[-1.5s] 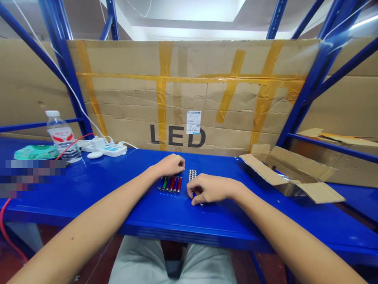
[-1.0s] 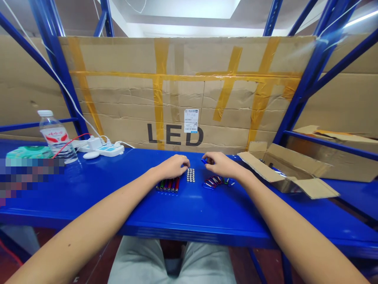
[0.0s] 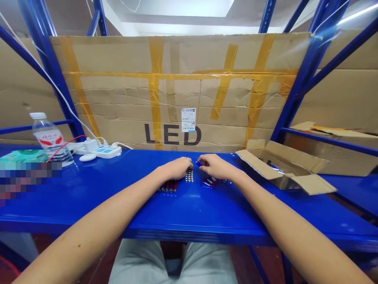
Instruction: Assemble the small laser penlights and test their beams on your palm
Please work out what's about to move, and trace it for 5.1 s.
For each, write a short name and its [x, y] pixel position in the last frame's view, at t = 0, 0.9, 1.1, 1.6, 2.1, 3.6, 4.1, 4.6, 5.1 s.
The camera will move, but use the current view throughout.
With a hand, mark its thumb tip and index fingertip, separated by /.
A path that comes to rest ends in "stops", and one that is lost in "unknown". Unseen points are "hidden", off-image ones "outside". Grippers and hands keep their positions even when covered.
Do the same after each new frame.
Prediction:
silver button battery: hidden [177, 166] [177, 166] [195, 161] hidden hidden hidden hidden hidden
silver button battery: hidden [179, 168] [179, 168] [179, 168] [179, 168] [179, 168] [179, 168] [178, 167] [194, 159]
left hand: [181, 169]/[192, 172] [173, 165]/[177, 167] [172, 166]/[174, 168] [191, 160]/[192, 161] [193, 163]/[197, 163] [192, 166]/[208, 158] [179, 156]/[186, 157] [176, 166]/[178, 168] [192, 158]/[193, 159]

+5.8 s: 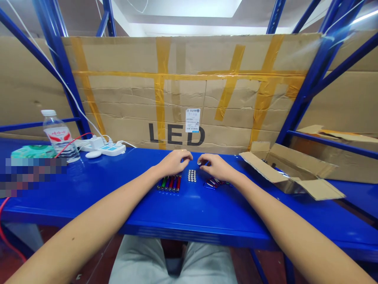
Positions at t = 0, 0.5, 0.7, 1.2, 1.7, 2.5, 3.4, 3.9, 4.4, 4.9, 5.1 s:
silver button battery: [181, 169] [181, 169] [181, 169] [181, 169] [181, 169] [198, 157] hidden hidden hidden hidden hidden
left hand: [187, 160]/[193, 161] [192, 164]/[200, 163] [187, 159]/[194, 158] [183, 166]/[185, 168] [179, 165]/[179, 167] [193, 160]/[198, 159] [194, 158]/[193, 160] [196, 157]/[194, 159] stops
right hand: [203, 167]/[198, 165] [202, 167]/[198, 165] [203, 167]/[198, 164] [202, 167]/[198, 164] [202, 167]/[199, 164] [201, 164]/[198, 162] [201, 162]/[192, 159] [200, 162]/[198, 159] [197, 162]/[196, 157] [200, 158]/[196, 160] [200, 159]/[196, 160]

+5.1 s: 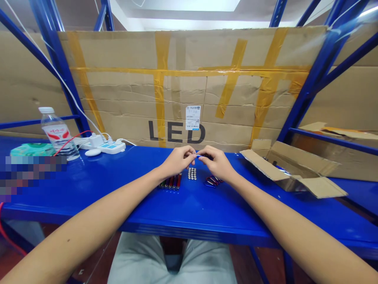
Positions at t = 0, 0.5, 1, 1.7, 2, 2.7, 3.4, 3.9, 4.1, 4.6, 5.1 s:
blue laser penlight: [200, 156] [201, 155] [202, 155] [204, 162] [206, 165] [205, 164] [200, 161] [196, 155] [197, 155] [197, 156] [192, 149]
left hand: [197, 156]/[196, 157] [197, 154]/[196, 156] [198, 154]/[197, 157] [200, 161]/[201, 163] [201, 165]/[203, 165] [199, 161]/[202, 162] [201, 171]/[204, 152] [198, 165]/[199, 146] [199, 166]/[199, 147] [199, 166]/[199, 148] [197, 160]/[193, 140]
right hand: [200, 157]/[196, 157] [200, 157]/[196, 155] [202, 156]/[201, 157] [201, 159]/[204, 166] [203, 165]/[206, 168] [201, 160]/[205, 165] [196, 153]/[197, 155] [210, 185]/[211, 185] [210, 189]/[210, 189] [213, 194]/[212, 194] [206, 162]/[204, 164]

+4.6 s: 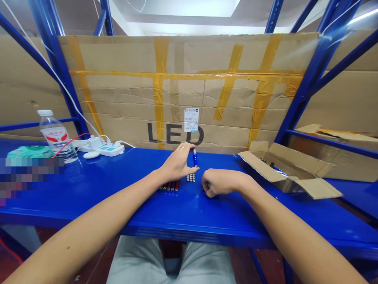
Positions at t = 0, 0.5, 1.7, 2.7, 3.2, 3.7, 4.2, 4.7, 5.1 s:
blue laser penlight: [195, 158] [190, 151] [194, 159] [195, 158] [192, 157] [192, 158] [191, 157] [195, 160] [193, 160]
small carabiner keychain clip: hidden [204, 163] [200, 155] [201, 156] [197, 159] [197, 162] [197, 159] [199, 156] [198, 156]
left hand: [197, 168]/[197, 150] [195, 162]/[191, 142] [197, 155]/[194, 159] [196, 156]/[194, 158] [194, 159]/[195, 161] [194, 161]/[197, 161] [195, 161]/[196, 156] [195, 158]/[194, 156] [195, 157]/[194, 155]
right hand: [211, 196]/[210, 196] [204, 165]/[202, 166] [200, 157]/[196, 153] [200, 160]/[196, 158] [196, 161]/[199, 169] [198, 165]/[196, 164] [195, 161]/[195, 159] [197, 158]/[198, 155] [197, 158]/[197, 156]

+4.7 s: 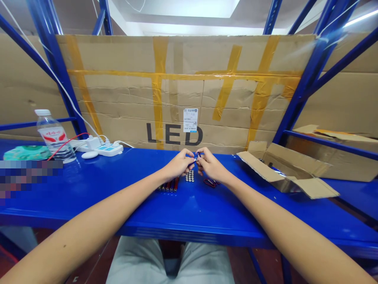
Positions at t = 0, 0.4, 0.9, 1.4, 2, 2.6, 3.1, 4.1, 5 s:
left hand: [194, 158]/[193, 156] [194, 156]/[193, 155] [194, 156]/[193, 155] [190, 155]/[189, 152] [193, 158]/[195, 157] [179, 138]/[190, 145] [173, 135]/[189, 145] stops
right hand: [196, 158]/[197, 155] [197, 158]/[196, 156] [196, 160]/[194, 157] [202, 158]/[199, 154] [194, 161]/[196, 167] [198, 161]/[197, 164] [199, 161]/[199, 165] [200, 160]/[199, 165] [199, 160]/[197, 162]

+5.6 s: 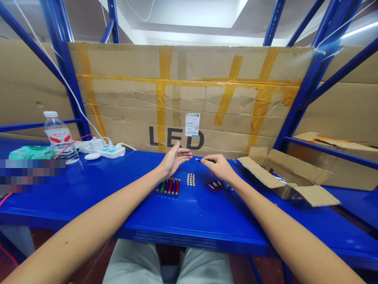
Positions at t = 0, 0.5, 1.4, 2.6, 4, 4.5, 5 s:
blue laser penlight: [200, 160] [201, 159] [202, 160] [191, 171] stops
left hand: [179, 141]/[191, 151] [179, 141]/[191, 151] [178, 141]/[191, 151] [185, 170]/[187, 170] stops
right hand: [201, 160]/[200, 165] [202, 159]/[201, 165] [203, 160]/[203, 167] [197, 172]/[194, 171] [201, 171]/[195, 171] [203, 171]/[197, 171] [202, 169]/[196, 169]

